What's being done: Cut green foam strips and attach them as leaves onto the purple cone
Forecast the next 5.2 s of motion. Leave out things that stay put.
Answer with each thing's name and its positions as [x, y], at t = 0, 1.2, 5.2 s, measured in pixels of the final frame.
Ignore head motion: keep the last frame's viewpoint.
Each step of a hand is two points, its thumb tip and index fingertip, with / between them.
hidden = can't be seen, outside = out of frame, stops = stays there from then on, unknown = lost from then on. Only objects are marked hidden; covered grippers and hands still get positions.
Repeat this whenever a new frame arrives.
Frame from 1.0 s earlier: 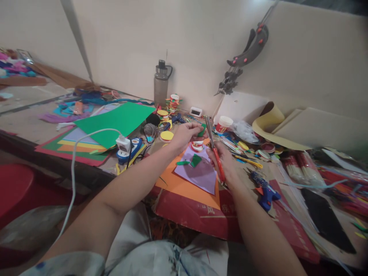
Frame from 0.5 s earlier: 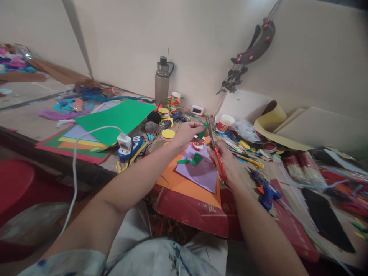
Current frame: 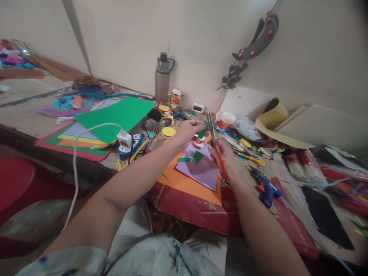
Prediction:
green foam strip: [204, 130] [204, 131] [194, 129]
left hand: [210, 125]/[205, 129] [212, 124]/[206, 130] [200, 129]/[199, 131]

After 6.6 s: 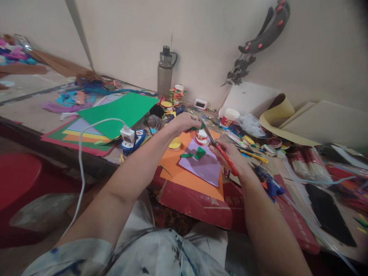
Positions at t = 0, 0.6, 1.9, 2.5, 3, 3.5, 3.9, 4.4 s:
red-handled scissors: [216, 143] [215, 146] [217, 141] [217, 141] [217, 142] [230, 135] stops
green foam strip: [195, 128] [197, 129] [201, 124] [201, 124] [198, 126] [207, 130] [209, 138] [212, 138]
left hand: [198, 129]/[199, 130] [197, 130]/[195, 132] [205, 124]/[204, 124] [204, 125]/[203, 125] [202, 125]/[201, 126] [209, 137]/[209, 138] [208, 143]/[211, 145] [211, 142]/[213, 138]
right hand: [206, 148]/[212, 151] [206, 150]/[210, 151] [207, 144]/[213, 148] [206, 144]/[215, 150] [207, 146]/[212, 150] [214, 138]/[224, 135] stops

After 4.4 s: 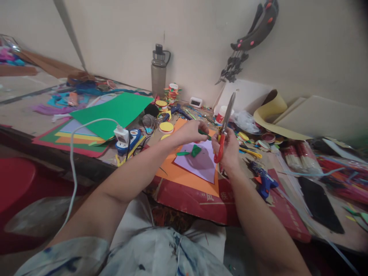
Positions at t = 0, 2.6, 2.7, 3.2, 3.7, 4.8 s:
red-handled scissors: [223, 131] [231, 130] [227, 131] [235, 132] hidden [211, 138]
green foam strip: [206, 136] [207, 129] [209, 137] [217, 138] [205, 126] [195, 123]
left hand: [205, 140]/[207, 136] [208, 133]/[201, 133] [208, 139]/[206, 140] [221, 140]/[215, 140] [206, 128]/[204, 130] [197, 124]/[194, 123]
right hand: [208, 137]/[218, 130] [212, 133]/[220, 131] [211, 135]/[220, 130] [220, 135]/[226, 132] unknown

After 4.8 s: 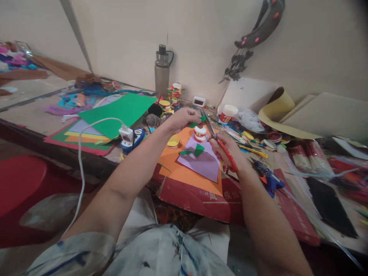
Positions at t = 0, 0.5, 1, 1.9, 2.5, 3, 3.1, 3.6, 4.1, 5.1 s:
red-handled scissors: [215, 137] [217, 137] [235, 129] [245, 129] [216, 138] [220, 135] [229, 130] [242, 130] [229, 130] [218, 136]
green foam strip: [198, 122] [199, 122] [215, 133] [220, 133] [196, 122] [201, 126] [205, 131] [216, 128] [209, 120] [201, 114]
left hand: [201, 123]/[197, 122] [202, 123]/[197, 122] [215, 136]/[212, 137] [218, 134]/[214, 135] [194, 123]/[192, 122] [196, 127]/[197, 126] [201, 133]/[205, 132] [217, 132]/[214, 132] [212, 120]/[203, 123] [204, 115]/[197, 117]
right hand: [207, 140]/[210, 145] [205, 140]/[213, 144] [218, 129]/[227, 126] [223, 131]/[234, 124] [210, 144]/[213, 146] [207, 141]/[212, 136] [209, 137]/[220, 128] [219, 134]/[230, 130] [216, 132]/[222, 132] unknown

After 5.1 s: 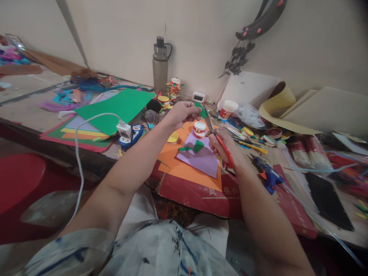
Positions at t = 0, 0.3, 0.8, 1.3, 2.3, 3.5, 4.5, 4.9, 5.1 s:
red-handled scissors: [218, 131] [214, 133] [213, 133] [222, 129] [228, 127] [218, 130] [216, 132] stops
green foam strip: [200, 109] [201, 109] [201, 109] [205, 110] [213, 130] [212, 112] stops
left hand: [203, 110]/[196, 112] [204, 110]/[197, 112] [204, 109]/[196, 112] [210, 108]/[201, 113] [212, 131]/[213, 130] [211, 112]/[206, 117] stops

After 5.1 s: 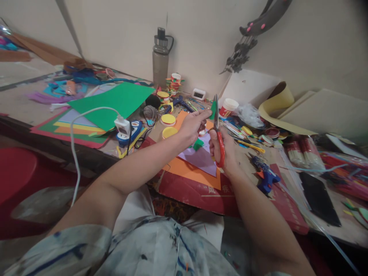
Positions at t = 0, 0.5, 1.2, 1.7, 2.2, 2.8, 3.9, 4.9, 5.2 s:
red-handled scissors: [217, 130] [224, 133] [218, 140] [217, 140] [219, 147] stops
green foam strip: [213, 110] [201, 126] [188, 144] [189, 146] [194, 144] [199, 142] [214, 129] [213, 128] [207, 135]
left hand: [213, 111]/[207, 116] [199, 126]/[198, 124] [185, 142]/[187, 143] [183, 146]/[184, 147] [194, 136]/[191, 139] [191, 145]/[192, 146] [213, 128]/[210, 129] [214, 128]/[211, 129] [207, 135]/[205, 137]
right hand: [208, 130]/[212, 139] [214, 129]/[217, 136] [215, 143]/[219, 137] [215, 145]/[219, 141] [204, 142]/[198, 137] [206, 145]/[199, 146] [213, 131]/[217, 132] [215, 131]/[217, 128] [217, 132]/[220, 130]

